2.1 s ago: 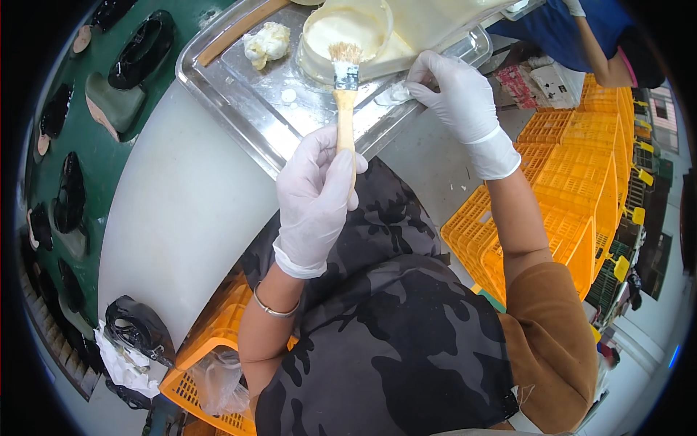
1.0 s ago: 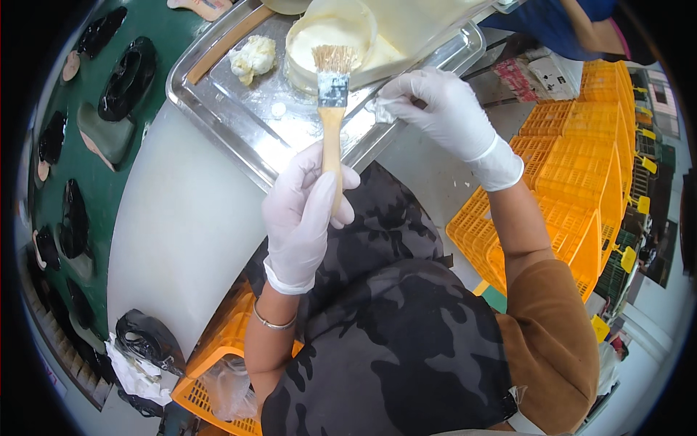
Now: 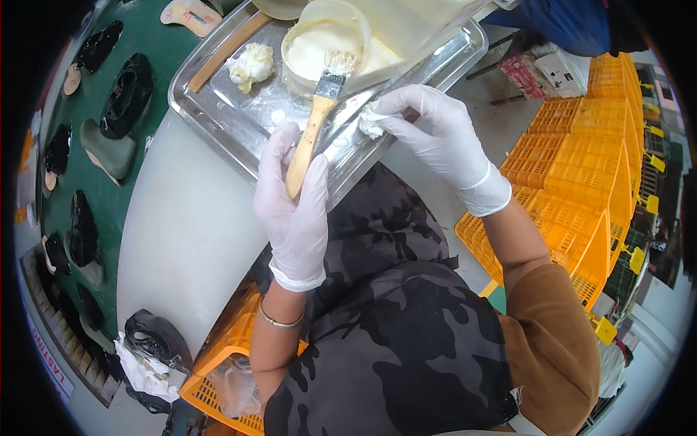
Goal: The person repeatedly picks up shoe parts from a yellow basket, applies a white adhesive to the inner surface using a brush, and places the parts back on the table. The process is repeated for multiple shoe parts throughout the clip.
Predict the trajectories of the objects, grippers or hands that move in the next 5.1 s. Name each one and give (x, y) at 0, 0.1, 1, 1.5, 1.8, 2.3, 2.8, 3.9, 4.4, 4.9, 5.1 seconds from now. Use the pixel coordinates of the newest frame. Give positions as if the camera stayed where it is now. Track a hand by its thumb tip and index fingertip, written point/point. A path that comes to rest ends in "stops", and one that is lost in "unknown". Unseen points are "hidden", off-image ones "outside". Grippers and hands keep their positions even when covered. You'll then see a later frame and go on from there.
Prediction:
wooden-handled glue brush: (317, 118) (321, 121) (335, 142) (314, 156) (294, 180) (279, 221) (250, 155) (334, 128) (328, 78) (293, 96) (276, 107)
small white wiping rag: (371, 121) (370, 116) (365, 117) (394, 91) (396, 92) (371, 119) (370, 117) hidden (344, 136) stops
black patent shoe upper: (156, 337) (156, 337) (156, 337) (156, 337) (156, 337) (156, 337) (156, 337) (156, 337) (159, 338) (157, 339) (139, 367)
left hand: (319, 162)/(299, 134) (316, 158)/(309, 137) (329, 187)/(335, 169) (312, 198)/(321, 181) (288, 212)/(292, 184) (283, 228)/(285, 202) (257, 201)/(254, 173) (295, 233)/(258, 182) (151, 363)/(141, 363) (149, 359)/(137, 354) (140, 396)/(122, 391)
right hand: (383, 120)/(383, 112) (383, 112)/(382, 107) (367, 110)/(357, 103) (406, 77)/(395, 73) (404, 94)/(408, 83) (383, 117)/(381, 108) (391, 125)/(377, 118) (332, 133)/(309, 109) (351, 63)/(326, 50) (313, 89)/(283, 76) (293, 110)/(261, 102)

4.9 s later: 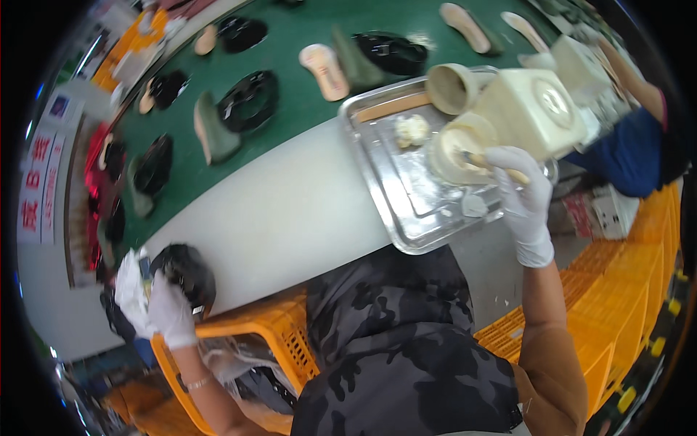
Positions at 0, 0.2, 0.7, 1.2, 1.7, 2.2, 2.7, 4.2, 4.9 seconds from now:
wooden-handled glue brush: (490, 166) (475, 165) (498, 160) (509, 150) (520, 165) (506, 160) (519, 195) (492, 188) (539, 138)
black patent shoe upper: (181, 278) (154, 283) (261, 235) (384, 267) (378, 272) (366, 265) (337, 244) (351, 138) (330, 176)
left hand: (170, 285)/(160, 272) (145, 303)/(130, 283) (257, 223)/(255, 198) (399, 242)/(408, 228) (390, 255)/(400, 233) (396, 246)/(402, 250) (349, 232)/(358, 204) (382, 166)/(364, 125) (374, 210)/(379, 178)
right hand: (497, 168)/(495, 154) (478, 172)/(475, 158) (510, 152)/(506, 142) (486, 155)/(491, 147) (509, 172)/(502, 155) (515, 141)/(503, 127) (543, 189)/(532, 176) (481, 196)/(470, 175) (557, 133)/(552, 110)

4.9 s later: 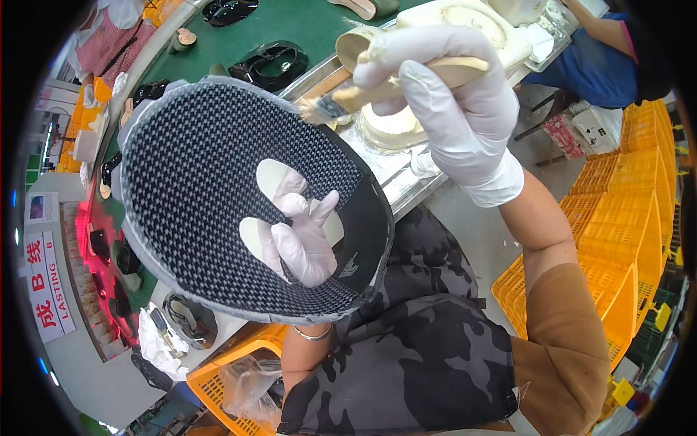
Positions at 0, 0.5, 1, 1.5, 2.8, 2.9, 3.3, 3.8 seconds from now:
wooden-handled glue brush: (381, 89) (384, 146) (409, 170) (416, 189) (402, 142) (400, 122) (424, 31) (431, 27)
black patent shoe upper: (256, 198) (244, 227) (241, 256) (249, 277) (243, 246) (239, 221) (250, 162) outside
left hand: (278, 228)/(271, 197) (276, 249)/(262, 214) (276, 257)/(254, 247) (286, 264)/(281, 261) (264, 246)/(268, 207) (259, 231)/(252, 205) (265, 184)/(270, 168) (276, 12)/(277, 13)
right hand: (409, 68)/(389, 41) (402, 122)/(387, 89) (404, 142)/(399, 114) (404, 184)/(408, 149) (407, 141)/(403, 116) (429, 109)/(417, 87) outside (424, 17)/(421, 20)

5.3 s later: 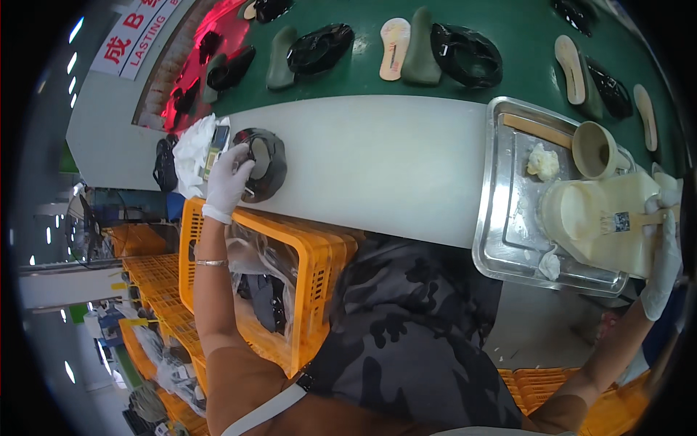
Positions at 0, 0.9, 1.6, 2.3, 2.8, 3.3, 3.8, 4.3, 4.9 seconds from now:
wooden-handled glue brush: (640, 220) (620, 220) (594, 231) (606, 241) (525, 312) (571, 286) (601, 270) (606, 259) (617, 258)
black patent shoe upper: (259, 163) (263, 154) (383, 190) (419, 244) (434, 320) (457, 299) (463, 280) (449, 257) (446, 217)
left hand: (248, 161)/(242, 145) (259, 164)/(236, 128) (361, 188)/(377, 166) (414, 229)/(441, 218) (471, 272)/(471, 296) (463, 278)/(485, 270) (462, 267)/(484, 252) (451, 254)/(470, 228) (440, 228)/(458, 184)
right hand: (668, 210)/(664, 194) (647, 219)/(643, 206) (602, 237)/(606, 226) (641, 244)/(637, 229) (536, 278)/(558, 233) (557, 277)/(571, 250) (606, 264)/(617, 249) (620, 252)/(634, 242) (640, 271)/(646, 255)

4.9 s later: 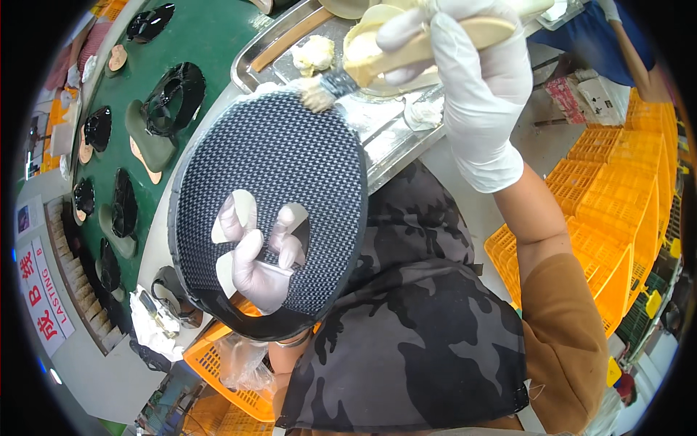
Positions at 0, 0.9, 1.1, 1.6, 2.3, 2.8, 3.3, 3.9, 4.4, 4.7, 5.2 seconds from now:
wooden-handled glue brush: (394, 59) (401, 125) (377, 156) (323, 200) (338, 43) (332, 64) (354, 107) (383, 118) (349, 85) (378, 9) outside
black patent shoe upper: (269, 213) (215, 177) (204, 173) (149, 135) (153, 212) (201, 271) (217, 272) (217, 269) (188, 226) (198, 153) (201, 60)
left hand: (254, 238)/(228, 197) (220, 214)/(173, 176) (211, 206)/(187, 178) (159, 188)/(118, 151) (189, 246)/(180, 156) (253, 271)/(206, 175) (281, 268)/(218, 196) (270, 268)/(216, 187) (218, 242)/(210, 174) (215, 203)/(232, 156) (197, 99)/(203, 83)
right hand: (449, 24)/(433, 1) (464, 83)/(449, 59) (419, 110)/(404, 91) (326, 204)/(253, 181) (383, 31)/outside (339, 59)/(307, 18) (320, 117)/(346, 91) (385, 121)/(386, 82) (351, 80)/(344, 52) outside outside

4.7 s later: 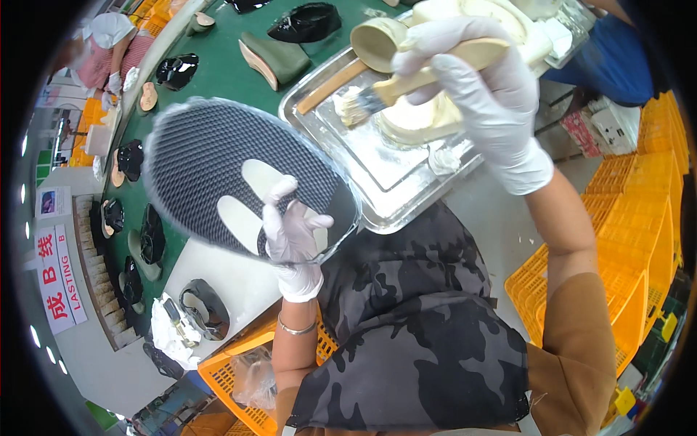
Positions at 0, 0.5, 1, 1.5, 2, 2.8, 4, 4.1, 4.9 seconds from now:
wooden-handled glue brush: (412, 82) (450, 34) (450, 34) (458, 34) (436, 40) (442, 34) (355, 162) (367, 166) (365, 182)
black patent shoe upper: (253, 180) (254, 102) outside outside (260, 61) stops
black patent shoe upper: (204, 308) hidden hidden hidden hidden (196, 317) (349, 264) (354, 266) (364, 273)
left hand: (266, 224)/(282, 186) (254, 133)/(258, 119) outside outside (223, 123)/(220, 108) (196, 310)/(191, 311) (325, 268)/(355, 235) (330, 271)/(361, 238) (348, 271)/(368, 237)
right hand: (438, 59)/(417, 40) (449, 5)/(436, 9) (446, 38)/(432, 29) (461, 38)/(447, 38) (437, 26)/(428, 26) outside (348, 159)/(320, 129) (333, 174)/(311, 144) (331, 210)/(335, 176)

